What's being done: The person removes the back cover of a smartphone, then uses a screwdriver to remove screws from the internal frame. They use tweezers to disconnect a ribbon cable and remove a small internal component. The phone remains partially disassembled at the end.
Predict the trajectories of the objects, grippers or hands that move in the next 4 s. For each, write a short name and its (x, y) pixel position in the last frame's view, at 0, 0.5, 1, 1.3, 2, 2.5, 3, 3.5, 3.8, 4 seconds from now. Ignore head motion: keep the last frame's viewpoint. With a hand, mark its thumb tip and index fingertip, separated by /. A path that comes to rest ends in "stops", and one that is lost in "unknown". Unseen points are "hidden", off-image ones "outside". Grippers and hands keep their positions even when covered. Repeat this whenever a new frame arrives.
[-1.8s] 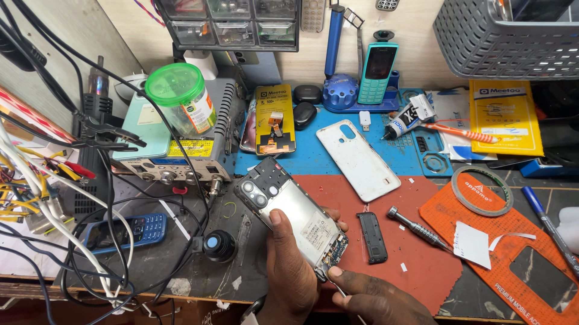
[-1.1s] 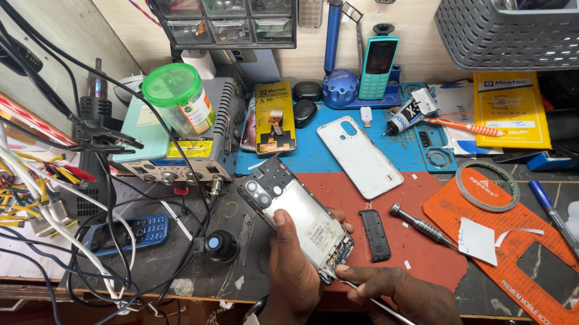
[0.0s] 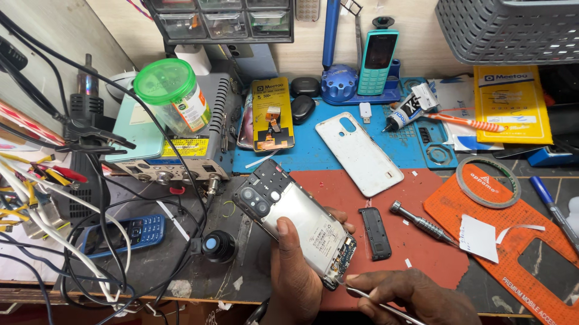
opened smartphone without back cover: (295, 223) (289, 227) (287, 231) (288, 231) (286, 224) (291, 208) (292, 198) stops
metal pry tool: (389, 309) (373, 317) (381, 319) (390, 318) (415, 311) (408, 278) (402, 256) (401, 256) (398, 260) (399, 251)
small circuit board: (343, 258) (341, 262) (342, 264) (342, 264) (337, 258) (331, 240) (329, 229) stops
left hand: (275, 220)/(322, 210) (268, 229)/(309, 207) (265, 238)/(309, 211) (264, 239)/(310, 212) (259, 226)/(314, 213) (260, 203)/(312, 196) (264, 193)/(312, 188) stops
right hand: (373, 299)/(384, 296) (356, 302)/(370, 300) (359, 300)/(373, 294) (367, 310)/(378, 309) (356, 292)/(366, 292) (346, 266)/(355, 264) (337, 252)/(344, 247) (338, 250)/(347, 247) stops

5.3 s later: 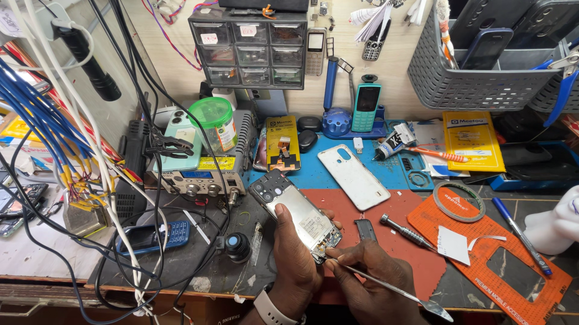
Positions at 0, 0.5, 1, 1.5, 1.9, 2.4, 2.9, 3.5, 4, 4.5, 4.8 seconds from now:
opened smartphone without back cover: (295, 215) (294, 216) (293, 217) (293, 217) (293, 218) (298, 224) (301, 226) stops
metal pry tool: (386, 285) (384, 289) (383, 294) (382, 294) (380, 297) (381, 304) (375, 313) (374, 295) (358, 300) (379, 286) (374, 284)
small circuit board: (329, 241) (329, 242) (330, 242) (330, 242) (331, 243) (335, 255) stops
left hand: (272, 209)/(309, 205) (272, 211)/(309, 207) (275, 212)/(318, 214) (279, 214)/(319, 215) (280, 218)/(315, 215) (281, 220)/(328, 224) (282, 223)/(327, 225) (281, 224)/(324, 222) (279, 221)/(322, 221) (275, 220)/(319, 217) (274, 220)/(319, 218)
right hand: (331, 267)/(343, 264) (331, 267)/(344, 264) (335, 269)/(343, 266) (334, 268)/(343, 266) (335, 272)/(345, 268) (345, 285)/(347, 284) (360, 306)/(355, 299) (349, 296)/(337, 268) (344, 309)/(333, 276) (363, 300)/(360, 270) (380, 284)/(363, 264)

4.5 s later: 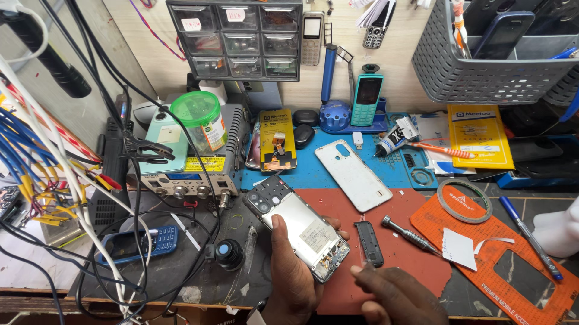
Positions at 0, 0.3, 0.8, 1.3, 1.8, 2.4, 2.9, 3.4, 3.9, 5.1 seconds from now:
opened smartphone without back cover: (297, 227) (296, 229) (295, 225) (295, 225) (296, 225) (295, 224) (303, 224) (312, 217) (306, 219) (296, 222)
metal pry tool: (380, 289) (375, 286) (387, 297) (389, 293) (392, 294) (387, 297) (409, 296) (435, 294) (428, 287) (389, 312)
small circuit board: (335, 257) (335, 258) (334, 251) (333, 250) (333, 250) (334, 251) (339, 258) (345, 261) (344, 248) (337, 251)
left hand: (271, 220)/(317, 215) (269, 221)/(317, 217) (272, 216)/(316, 213) (271, 214)/(314, 211) (273, 216)/(317, 212) (277, 216)/(322, 215) (279, 216)/(324, 213) (283, 212)/(330, 201) (284, 210)/(321, 200) (286, 222)/(325, 217)
right hand: (363, 305)/(360, 271) (382, 288)/(363, 264) (371, 276)/(373, 267) (369, 271)/(363, 256) (373, 273)/(371, 259) (369, 276)/(370, 263) (371, 271)/(371, 256) (390, 265)/(390, 250) (382, 267)/(386, 254) (342, 285)/(351, 277)

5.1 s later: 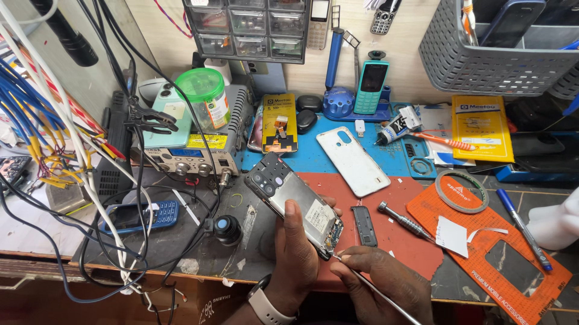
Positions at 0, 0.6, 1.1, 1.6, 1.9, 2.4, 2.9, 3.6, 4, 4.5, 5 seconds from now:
metal pry tool: (381, 294) (394, 293) (401, 292) (376, 285) (362, 286) (358, 287) (350, 288) (356, 284) (359, 285) (360, 282) (390, 273)
left hand: (285, 203)/(324, 202) (283, 204)/(326, 203) (284, 204)/(326, 205) (282, 207)/(323, 205) (287, 208)/(328, 209) (290, 208)/(330, 211) (293, 208)/(329, 213) (284, 205)/(326, 210) (282, 206)/(327, 210) (283, 208)/(326, 209) (274, 204)/(323, 202)
right hand: (336, 267)/(346, 260) (346, 266)/(353, 257) (346, 271)/(352, 259) (348, 258)/(350, 245) (335, 262)/(336, 250) (342, 267)/(333, 252) (336, 269)/(331, 252) (333, 256)/(340, 246) (327, 264)/(333, 248) (332, 253)/(338, 247) (356, 248)/(363, 227)

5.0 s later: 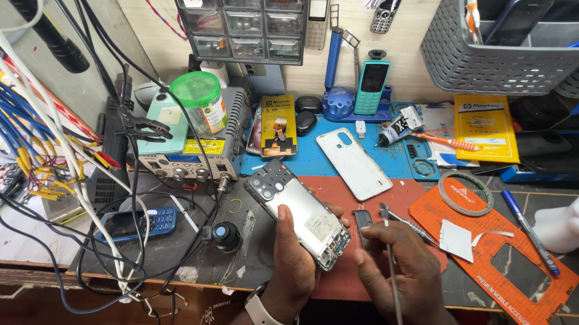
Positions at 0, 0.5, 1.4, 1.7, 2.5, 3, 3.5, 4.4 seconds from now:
opened smartphone without back cover: (298, 214) (307, 215) (311, 215) (313, 215) (313, 199) (308, 166) stops
metal pry tool: (394, 278) (372, 280) (394, 274) (411, 257) (427, 248) (430, 244) (436, 247) (390, 254)
small circuit board: (337, 247) (339, 254) (362, 232) (366, 221) (382, 213) (382, 212) (389, 220) (331, 226)
left hand: (274, 209)/(324, 206) (280, 209)/(326, 205) (281, 203)/(326, 199) (285, 204)/(332, 203) (318, 196)/(311, 182) (316, 185)/(295, 155) (391, 234)/(381, 232) (317, 225)/(321, 219)
right hand: (358, 252)/(365, 231) (346, 269)/(344, 251) (369, 241)/(367, 234) (378, 229)/(369, 225) (394, 218)/(385, 215) (395, 214)/(385, 206) (401, 221)/(390, 211) (358, 245)/(375, 215)

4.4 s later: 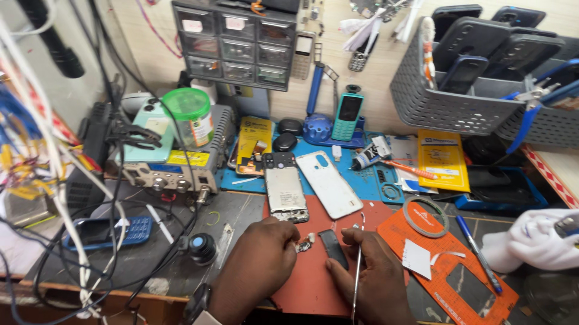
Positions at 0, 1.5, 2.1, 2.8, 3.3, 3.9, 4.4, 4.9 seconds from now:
metal pry tool: (357, 271) (334, 279) (375, 203) stops
left hand: (291, 243)/(295, 237) (302, 252)/(298, 247) (301, 252)/(298, 247) unknown
right hand: (329, 264)/(346, 235) (321, 276)/(320, 260) (369, 219)/(383, 232) unknown

